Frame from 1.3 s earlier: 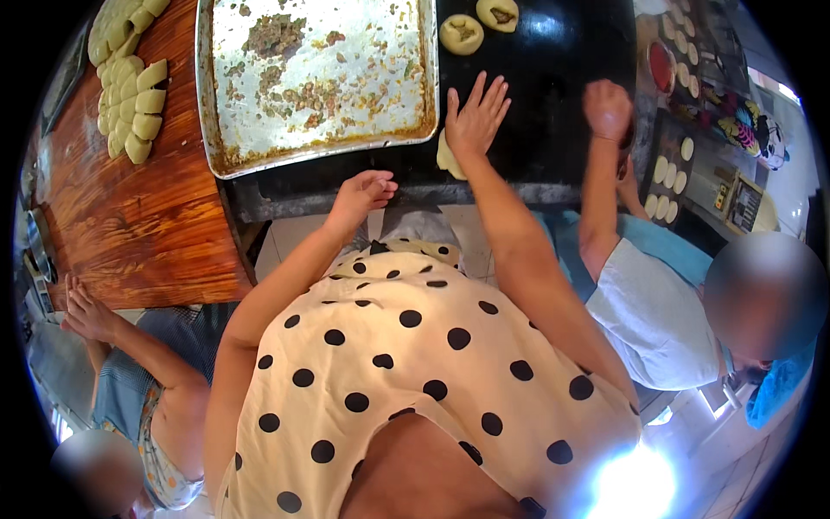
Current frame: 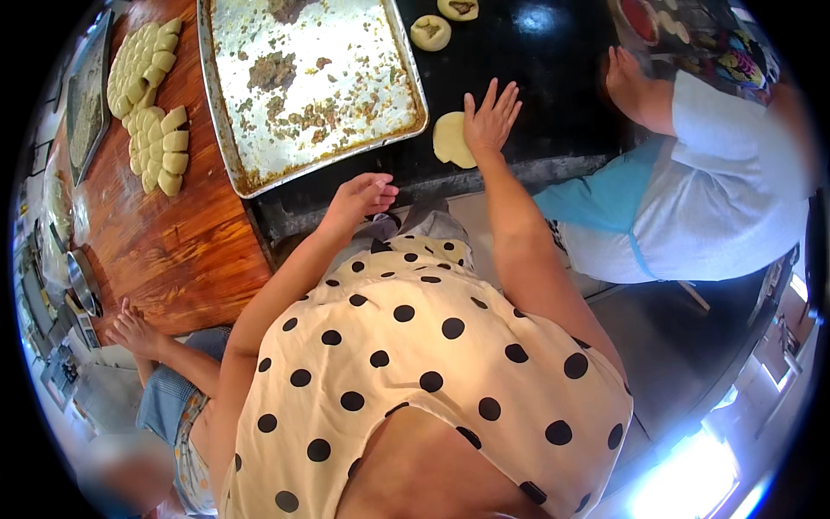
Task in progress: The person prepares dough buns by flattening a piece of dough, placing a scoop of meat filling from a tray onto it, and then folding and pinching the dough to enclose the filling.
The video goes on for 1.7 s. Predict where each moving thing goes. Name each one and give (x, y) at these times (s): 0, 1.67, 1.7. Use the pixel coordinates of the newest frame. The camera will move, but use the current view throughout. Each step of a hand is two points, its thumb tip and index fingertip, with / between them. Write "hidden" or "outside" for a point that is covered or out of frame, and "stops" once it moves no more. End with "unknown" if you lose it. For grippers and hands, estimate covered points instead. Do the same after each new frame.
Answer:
flattened dough round: (458, 139) (304, 141) (306, 134)
left hand: (382, 185)/(390, 183) (283, 136)/(298, 129) (284, 128)/(300, 122)
right hand: (469, 96)/(498, 80) (330, 24)/outside (333, 33)/(337, 4)

